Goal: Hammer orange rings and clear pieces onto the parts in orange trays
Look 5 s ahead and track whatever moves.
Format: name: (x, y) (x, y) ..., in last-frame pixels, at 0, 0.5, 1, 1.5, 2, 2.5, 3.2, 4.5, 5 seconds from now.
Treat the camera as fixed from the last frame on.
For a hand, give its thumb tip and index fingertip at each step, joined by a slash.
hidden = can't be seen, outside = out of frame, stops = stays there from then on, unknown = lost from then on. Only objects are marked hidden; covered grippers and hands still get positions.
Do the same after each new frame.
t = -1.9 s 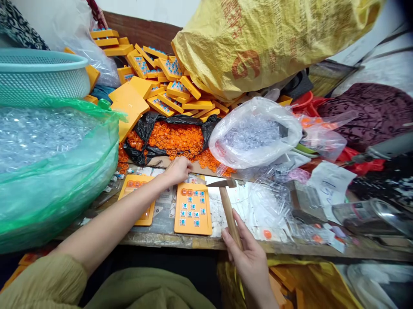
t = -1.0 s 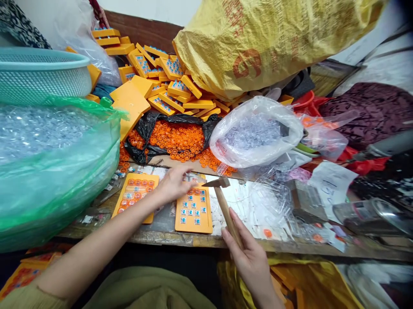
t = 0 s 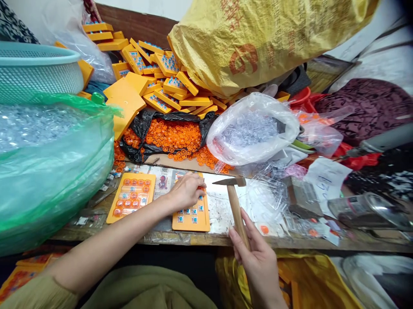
wooden-handled hammer: (237, 216) (223, 215) (234, 215) (234, 215) (230, 220) (230, 224) (224, 223) (234, 219) (227, 229)
left hand: (204, 192)/(206, 192) (201, 192)/(205, 195) (177, 162)/(182, 163) (178, 161)/(182, 163) (196, 189)/(201, 176) (199, 197)/(204, 182) (200, 197)/(203, 181) (186, 165)/(188, 167) (191, 204)/(197, 192)
right hand: (231, 229)/(237, 210) (228, 234)/(227, 214) (228, 226)/(237, 209) (228, 226)/(237, 209) (228, 233)/(231, 215) (231, 244)/(231, 220) (228, 244)/(226, 222) (228, 230)/(237, 214) (227, 250)/(227, 227)

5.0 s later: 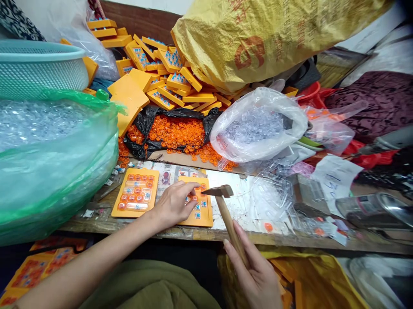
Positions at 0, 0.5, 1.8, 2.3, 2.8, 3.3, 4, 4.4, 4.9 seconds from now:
wooden-handled hammer: (230, 225) (230, 222) (224, 234) (213, 234) (211, 232) (214, 230) (215, 232) (217, 231) (223, 211)
left hand: (193, 200)/(200, 188) (194, 184)/(197, 178) (185, 205)/(184, 196) (183, 207)/(186, 195) (184, 207)/(184, 190) (184, 207)/(184, 189) (183, 207)/(186, 189) (183, 207)/(185, 190) (174, 167)/(175, 162)
right hand: (229, 245)/(230, 223) (227, 236)/(229, 217) (224, 257)/(226, 231) (218, 257)/(216, 231) (219, 254)/(215, 230) (220, 254)/(216, 226) (222, 256)/(219, 231) (222, 255)/(217, 229) (213, 226)/(223, 203)

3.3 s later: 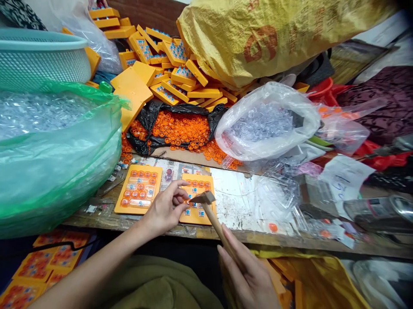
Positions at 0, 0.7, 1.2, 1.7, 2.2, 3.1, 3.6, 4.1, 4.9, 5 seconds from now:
wooden-handled hammer: (219, 229) (220, 231) (222, 229) (228, 210) (222, 206) (235, 220) (234, 213) (230, 230) (245, 215) (245, 214)
small orange ring: hidden hidden hidden hidden hidden hidden (197, 192) (199, 202) stops
left hand: (188, 205)/(188, 186) (187, 205)/(190, 186) (187, 205)/(189, 188) (178, 164)/(179, 159) (181, 154)/(181, 150) (192, 172)/(192, 168) (201, 190)/(205, 182) (202, 205)/(206, 193) (209, 160)/(214, 162) (208, 161)/(212, 162)
right hand: (224, 254)/(221, 226) (227, 256)/(224, 231) (226, 255)/(223, 229) (218, 225)/(227, 202) (213, 218)/(223, 196) (231, 235)/(234, 215) (231, 226)/(234, 208) (237, 254)/(234, 230) (236, 211)/(245, 197) (236, 212)/(246, 197)

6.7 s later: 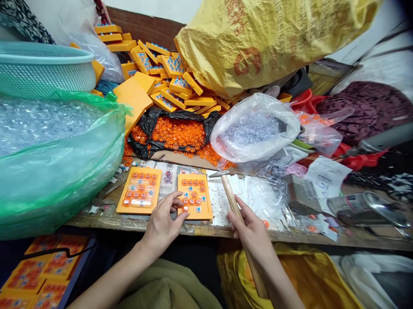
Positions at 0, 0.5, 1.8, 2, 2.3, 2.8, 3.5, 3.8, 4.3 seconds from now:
wooden-handled hammer: (237, 216) (218, 181) stops
left hand: (185, 211)/(182, 195) (186, 191)/(182, 183) (190, 204)/(188, 186) (183, 193)/(184, 183) (182, 189)/(185, 182) (186, 198)/(188, 190) (181, 190)/(183, 182) (180, 187)/(183, 182) (187, 195)/(185, 182)
right hand: (230, 212)/(233, 197) (212, 206)/(212, 195) (225, 163)/(217, 164) (224, 168)/(219, 161) (197, 195)/(191, 191) (194, 195)/(207, 175) (234, 179)/(237, 172) (260, 178)/(249, 175) (209, 212)/(200, 210)

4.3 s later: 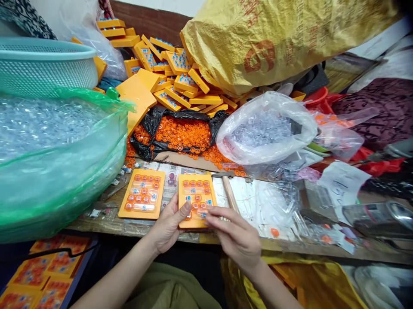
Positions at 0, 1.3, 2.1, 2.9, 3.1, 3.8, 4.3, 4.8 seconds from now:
orange tray with blue parts: (197, 201) (194, 199) (197, 199) (196, 202) (196, 203) (198, 204) (194, 200) (200, 181)
left hand: (192, 202)/(189, 186) (200, 217)/(188, 192) (202, 216)/(190, 192) (200, 220)/(188, 194) (202, 221)/(189, 195) (200, 223)/(187, 195) (199, 216)/(186, 191) (192, 216)/(188, 199)
right hand: (216, 221)/(206, 220) (203, 215)/(202, 197) (252, 132)/(254, 123) (215, 212)/(215, 205) (213, 210)/(212, 205) (207, 209)/(220, 201) (192, 169)/(206, 148) (52, 133)/(53, 145)

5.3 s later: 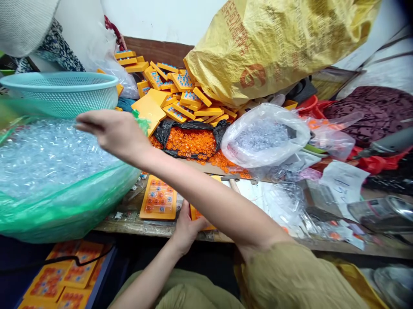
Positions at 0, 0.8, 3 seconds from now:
orange tray with blue parts: (201, 210) (208, 200) (162, 193)
left hand: (215, 213)/(203, 195) (203, 208)/(199, 189) (155, 190)/(149, 185)
right hand: (87, 128)/(86, 127) (209, 207)/(205, 205) (187, 222)/(180, 205)

